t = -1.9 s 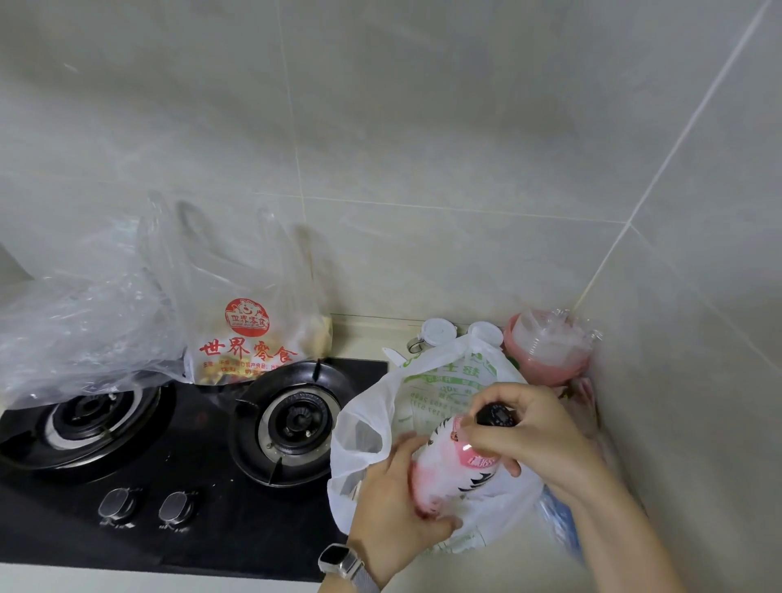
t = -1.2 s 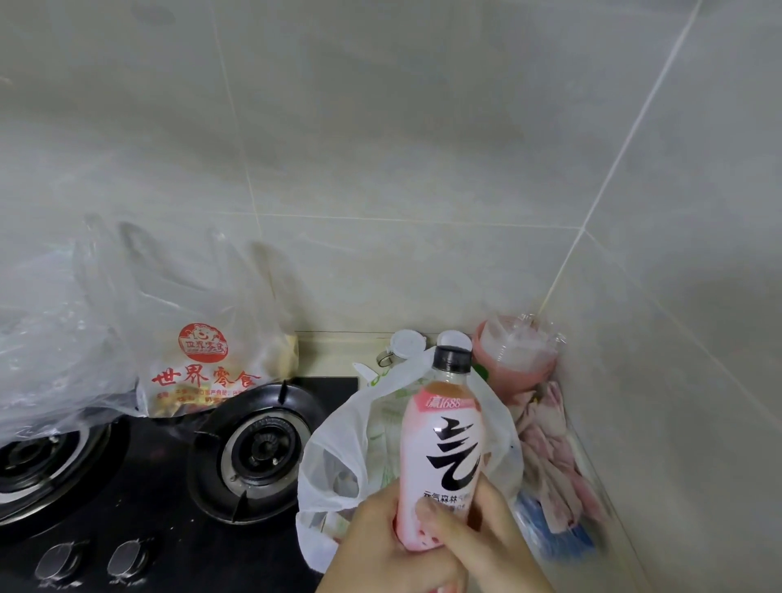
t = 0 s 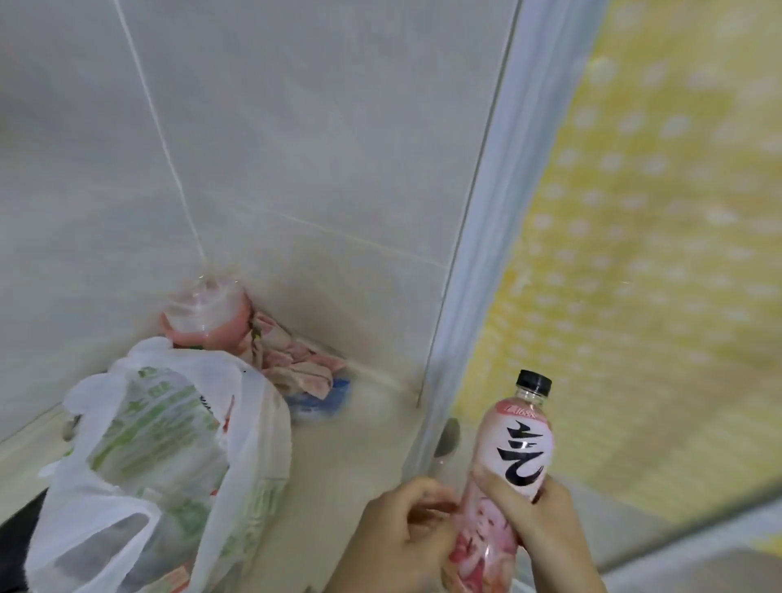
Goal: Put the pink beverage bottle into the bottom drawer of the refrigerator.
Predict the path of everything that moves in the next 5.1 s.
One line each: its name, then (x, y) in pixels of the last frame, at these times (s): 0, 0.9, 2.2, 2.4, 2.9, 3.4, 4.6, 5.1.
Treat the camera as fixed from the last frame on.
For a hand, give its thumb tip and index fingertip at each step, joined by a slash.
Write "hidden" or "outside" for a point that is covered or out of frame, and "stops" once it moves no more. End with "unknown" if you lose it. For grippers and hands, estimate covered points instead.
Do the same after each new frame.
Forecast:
pink beverage bottle: (501, 489) outside hidden hidden hidden hidden hidden hidden
left hand: (464, 518)/(460, 501) outside unknown
right hand: (471, 490)/(473, 470) outside unknown

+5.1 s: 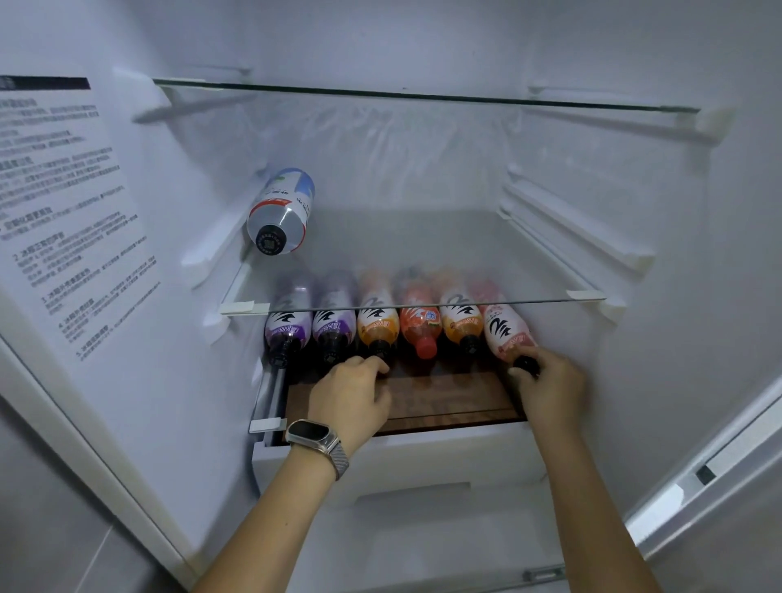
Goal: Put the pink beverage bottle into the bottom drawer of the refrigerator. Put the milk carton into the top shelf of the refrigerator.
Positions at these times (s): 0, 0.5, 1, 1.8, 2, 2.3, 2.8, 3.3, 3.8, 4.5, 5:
left hand: (390, 377)/(391, 356) (395, 391)/(396, 367) (396, 406)/(398, 382) (528, 489)/(535, 456) outside/(551, 579) outside unknown
right hand: (513, 374)/(518, 353) (527, 368)/(520, 344) (498, 383)/(516, 350) (537, 502)/(541, 459) outside/(584, 589) outside unknown

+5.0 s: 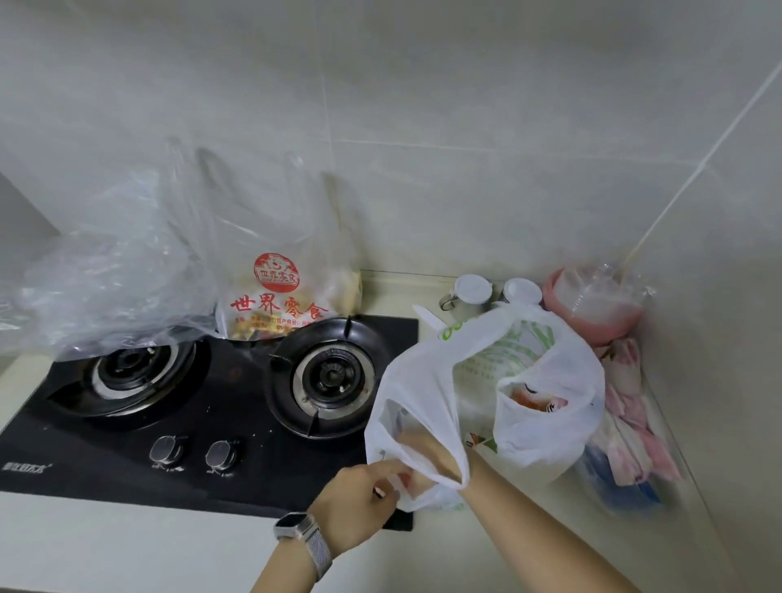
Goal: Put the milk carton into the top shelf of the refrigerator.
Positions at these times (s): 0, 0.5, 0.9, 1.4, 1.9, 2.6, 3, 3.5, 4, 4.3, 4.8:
blue and pink milk carton: (437, 448) (463, 429) (480, 420) (444, 412) (432, 413) (480, 419) outside hidden hidden hidden hidden
white and green milk carton: hidden hidden hidden (479, 458) (477, 460) (557, 475) outside hidden hidden hidden hidden
left hand: (394, 487)/(417, 468) (424, 451)/(401, 378) (494, 465)/(485, 425) (462, 437)/(450, 412) (451, 433)/(440, 410) (498, 442)/(493, 412) outside unknown

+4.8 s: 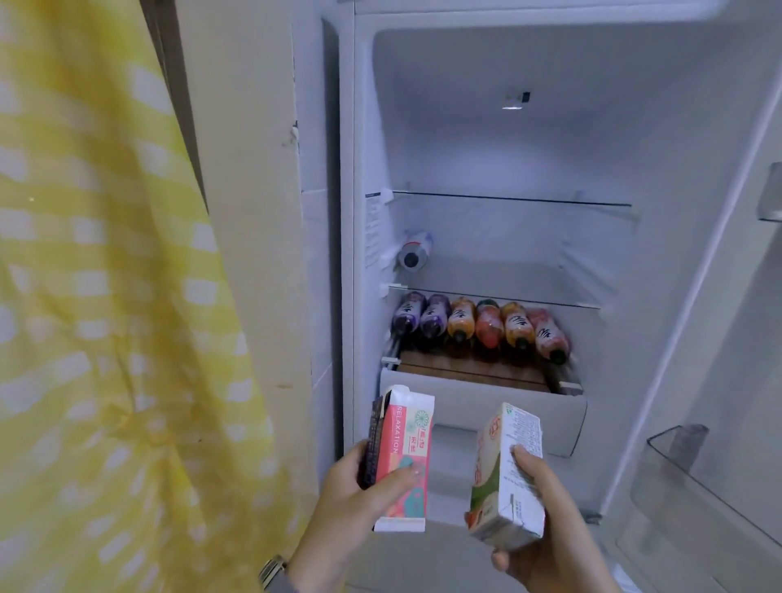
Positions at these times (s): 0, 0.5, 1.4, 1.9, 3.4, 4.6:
blue and pink milk carton: (401, 460) (444, 296) (462, 234) (457, 232) (537, 240) (532, 242)
white and green milk carton: (507, 477) (515, 290) (528, 252) (535, 252) (528, 243) (528, 243)
left hand: (423, 482)/(409, 448) (457, 316)/(449, 306) (474, 250)/(470, 243) (468, 246)/(464, 240) (471, 272)/(466, 264) (459, 366)/(457, 345)
right hand: (491, 454)/(466, 474) (505, 282)/(503, 290) (514, 232)/(541, 231) (528, 232)/(538, 231) (533, 238)/(552, 239) (517, 313)/(526, 301)

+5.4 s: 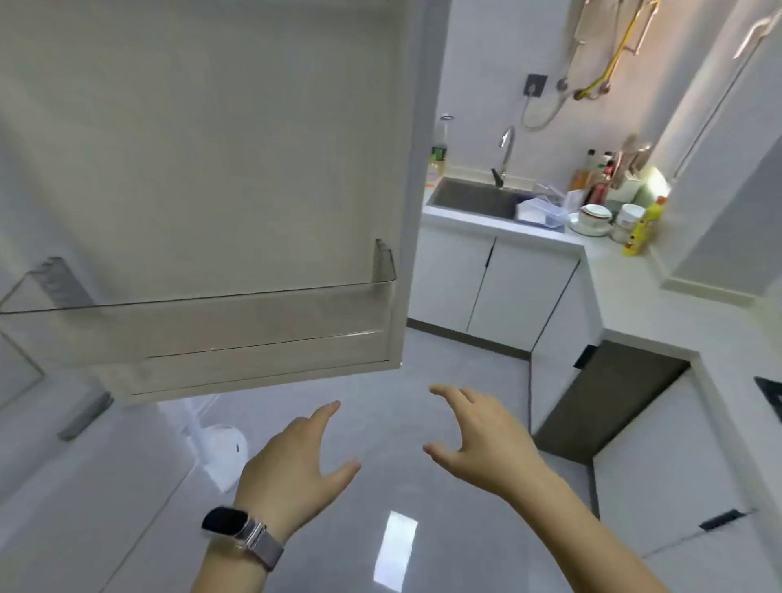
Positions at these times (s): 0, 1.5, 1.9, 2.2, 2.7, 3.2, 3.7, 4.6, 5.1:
left hand: (365, 447)/(343, 384) outside outside outside outside outside outside outside outside
right hand: (420, 436)/(427, 379) outside outside outside outside outside outside outside outside

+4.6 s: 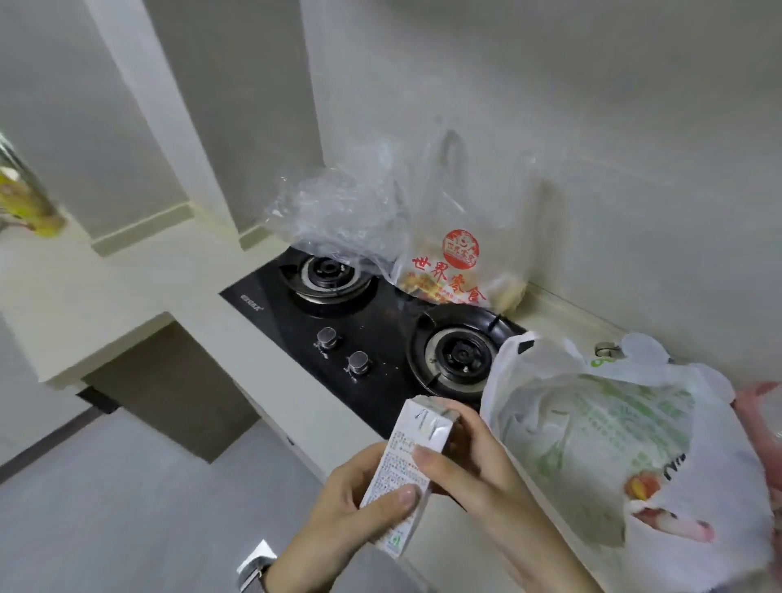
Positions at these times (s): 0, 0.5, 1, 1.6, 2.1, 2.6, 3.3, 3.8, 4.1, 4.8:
white and green milk carton: (409, 474) outside hidden hidden hidden hidden hidden hidden hidden hidden
left hand: (426, 491)/(426, 443) outside unknown
right hand: (416, 460)/(415, 404) (225, 517)/(219, 483) outside unknown

